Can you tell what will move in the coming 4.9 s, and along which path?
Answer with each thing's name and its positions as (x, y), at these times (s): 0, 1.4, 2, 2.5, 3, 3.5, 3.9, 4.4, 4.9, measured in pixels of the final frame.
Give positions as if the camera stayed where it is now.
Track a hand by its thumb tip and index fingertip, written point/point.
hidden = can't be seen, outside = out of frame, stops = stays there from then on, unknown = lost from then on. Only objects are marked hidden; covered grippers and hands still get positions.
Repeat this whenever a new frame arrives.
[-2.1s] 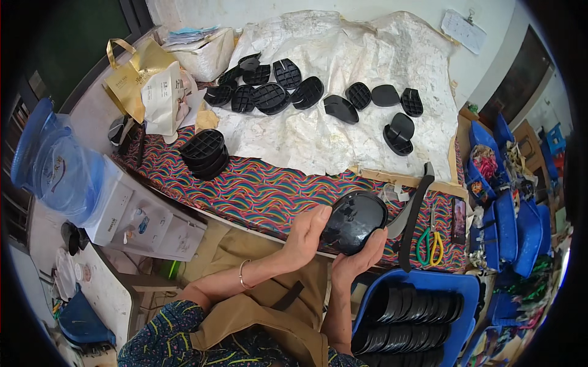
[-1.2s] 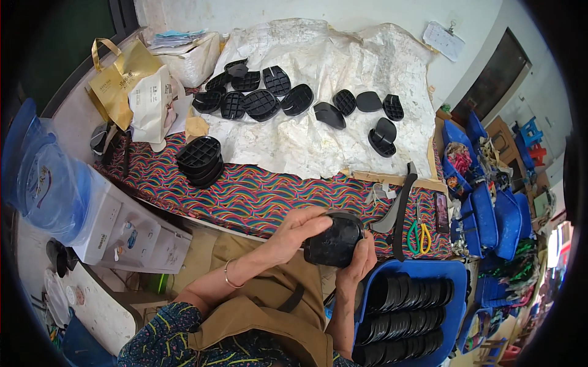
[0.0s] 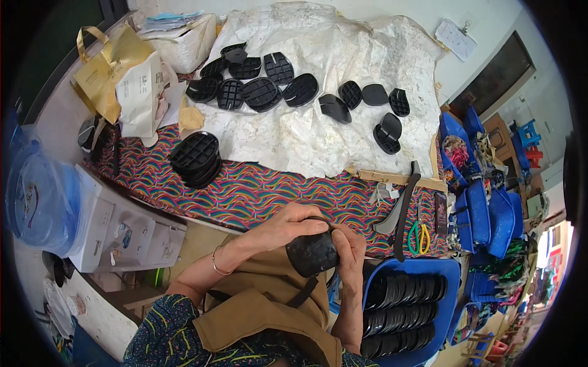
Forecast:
glossy black shoe sole piece: (312, 250) (323, 214) (337, 208) (334, 203) (337, 198) (340, 194) (336, 195) (332, 192) (328, 191)
left hand: (321, 228)/(325, 228) (318, 191)/(327, 192) (338, 176)/(356, 181) (328, 170)/(349, 173) (331, 166)/(348, 167) (333, 167)/(344, 165) (332, 169)/(340, 166) (321, 162)/(333, 161) (315, 160)/(329, 161)
right hand: (334, 231)/(326, 226) (388, 194)/(387, 187) (351, 215)/(345, 209) (354, 204)/(347, 199) (360, 211)/(353, 205) (333, 216)/(354, 195) (329, 212)/(347, 196) (344, 210)/(349, 192) (341, 206)/(346, 190)

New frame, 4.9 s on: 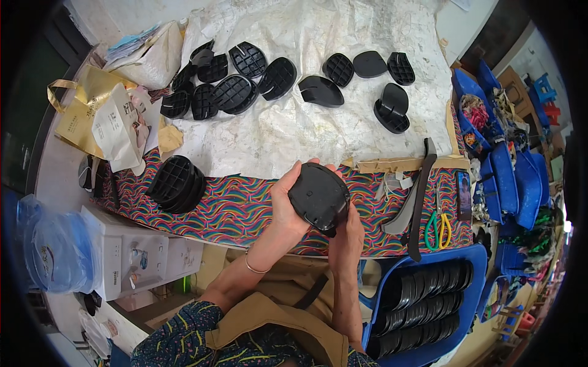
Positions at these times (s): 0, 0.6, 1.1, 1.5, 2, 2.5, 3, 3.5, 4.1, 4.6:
glossy black shoe sole piece: (319, 196) (318, 198) (311, 198) (312, 216) (316, 231) (324, 227) hidden hidden hidden hidden
left hand: (297, 163)/(317, 161) (292, 165)/(316, 165) (281, 158)/(313, 156) (285, 165)/(340, 170) (305, 185)/(336, 184) (319, 195)/(336, 180) (261, 181)/(270, 170) (199, 149)/(179, 144) (191, 176)/(172, 150) (185, 216)/(152, 173)
right hand: (336, 213)/(343, 190) (327, 224)/(342, 196) (345, 220)/(336, 212) (355, 226)/(349, 224) (340, 219)/(339, 210) (316, 220)/(334, 200) (326, 205)/(319, 199) (294, 214)/(292, 211) (217, 210)/(218, 196) (197, 204)/(200, 186)

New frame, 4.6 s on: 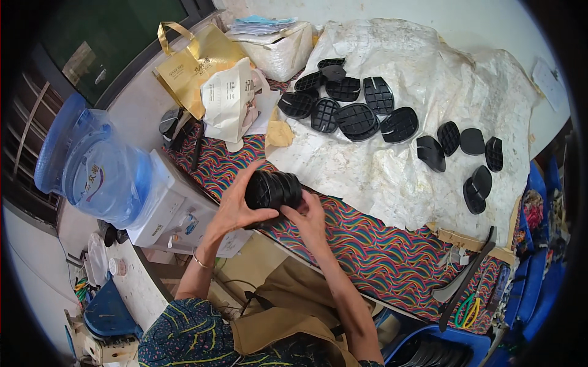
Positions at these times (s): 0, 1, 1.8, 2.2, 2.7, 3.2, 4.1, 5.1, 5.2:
stack of black sole pieces: (273, 191) (368, 251) (370, 250) (370, 251) (372, 252) (369, 252) (372, 256) (406, 290) (434, 316)
left hand: (278, 216)/(261, 161) (365, 252)/(370, 225) (378, 253)/(375, 225) (376, 253)/(376, 226) (377, 253)/(386, 226) (377, 250)/(381, 226) (381, 242)/(394, 228) (394, 266)/(411, 235) (389, 269)/(405, 241)
right hand: (287, 207)/(297, 192) (364, 266)/(401, 239) (389, 254)/(402, 238) (386, 255)/(399, 238) (393, 253)/(405, 240) (387, 253)/(400, 240) (383, 245)/(411, 227) (389, 303)/(439, 277) (417, 329)/(465, 313)

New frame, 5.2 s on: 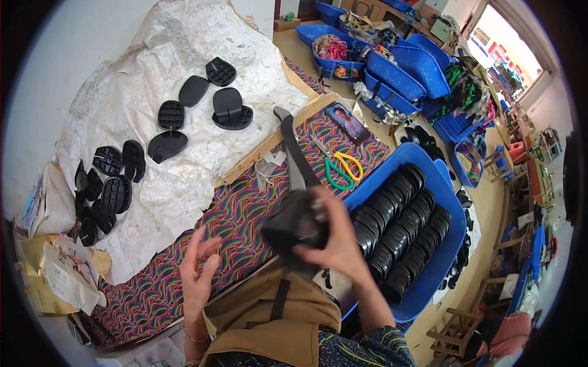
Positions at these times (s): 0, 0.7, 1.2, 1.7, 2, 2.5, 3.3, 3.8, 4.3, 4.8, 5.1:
stack of black sole pieces: (296, 229) (386, 195) (386, 200) (388, 191) (388, 191) (388, 191) (388, 191) hidden hidden hidden hidden
white woven sack with tan paper backing: (129, 183) (129, 183) (129, 183) (129, 183) (129, 183) (129, 183) (129, 183) (129, 183) (132, 183) (149, 176) (149, 180)
white sack with printed tan backing: (217, 90) (217, 90) (217, 90) (217, 90) (217, 90) (213, 91) (206, 76) (212, 85) (202, 79) stops
long curved black strip: (298, 161) (298, 161) (298, 161) (298, 161) (298, 161) (299, 153) (320, 171) hidden hidden hidden hidden
left hand: (214, 257)/(201, 228) (212, 255)/(210, 241) (217, 252)/(216, 241) (216, 248)/(214, 236) (216, 196)/(212, 179) (204, 165)/(201, 165) (168, 154)/(173, 149) (203, 176)/(204, 166) (85, 230)/(79, 224) (92, 223)/(89, 224) (93, 223)/(89, 225)
right hand: (301, 251)/(318, 191) (378, 216)/(388, 179) (384, 192)/(395, 179) (336, 164)/(338, 147) (273, 160)/(263, 146) (284, 156)/(284, 131) (302, 153)/(310, 135) (283, 98)/(284, 86) (260, 129)/(250, 112) (251, 132)/(245, 119) (252, 131)/(247, 118)

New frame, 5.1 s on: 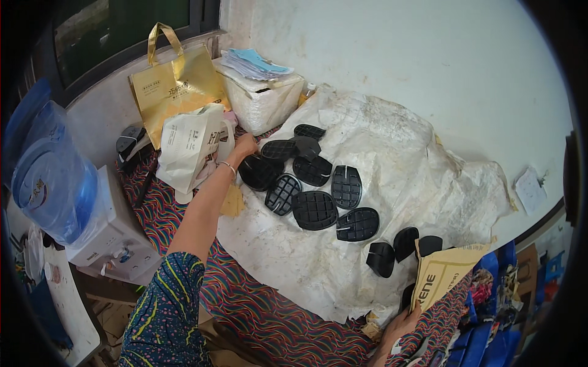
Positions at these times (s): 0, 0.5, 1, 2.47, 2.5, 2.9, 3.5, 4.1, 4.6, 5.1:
white woven sack with tan paper backing: (322, 207) (315, 203) (310, 192) (324, 222) (324, 219) (304, 197) (317, 198) (322, 214) (315, 218) (314, 224)
white sack with printed tan backing: (436, 229) (435, 226) (437, 228) (448, 280) stops
black gridded sole piece: (357, 224) (357, 224) (355, 228) (339, 355) (336, 355) outside outside (335, 366) outside outside
black gridded sole piece: (315, 210) (315, 210) (316, 216) (364, 343) (359, 342) outside outside (343, 329) (339, 353) (339, 353)
black gridded sole piece: (260, 172) (260, 172) (286, 154) (354, 288) (354, 282) (338, 231) (373, 222) (392, 249) (371, 272) (355, 240)
left hand: (258, 153)/(253, 147) (253, 142)/(251, 141) (292, 103)/(299, 102) (382, 88)/(385, 69) (377, 78)/(380, 60) (351, 32)/(357, 17) (436, 14)/(446, 6) (468, 16)/(475, 3) (451, 39)/(445, 25) (469, 78)/(464, 57)
right hand: (409, 311)/(419, 303) (407, 308)/(416, 300) (406, 307)/(420, 298) outside/(396, 342) outside/(391, 342) outside/(377, 352) outside/(370, 359) (340, 336)/(375, 311) (356, 332)/(400, 318) (374, 250)/(403, 235)

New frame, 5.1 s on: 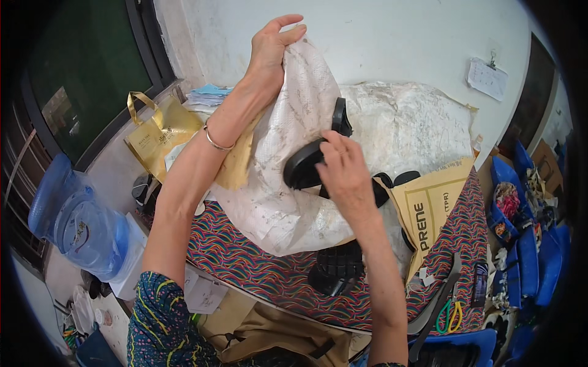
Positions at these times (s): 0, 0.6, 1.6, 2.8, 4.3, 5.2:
white woven sack with tan paper backing: (280, 170) (291, 156) (289, 162) (282, 171) (306, 173) (344, 176)
white sack with printed tan backing: (411, 170) (411, 170) (411, 170) (411, 172) (430, 176) (430, 176)
black gridded sole piece: (308, 165) (354, 250) hidden hidden hidden hidden
left hand: (309, 30)/(307, 20) (274, 29)/(274, 24) (280, 33)/(283, 28) (254, 48)/(263, 43) (269, 88)/(267, 72) (250, 218)/(259, 192)
right hand: (324, 166)/(324, 140) (377, 262)/(380, 249) (350, 208)/(339, 185) (401, 244)/(425, 224) (410, 260)/(413, 244) (319, 142)/(308, 84)

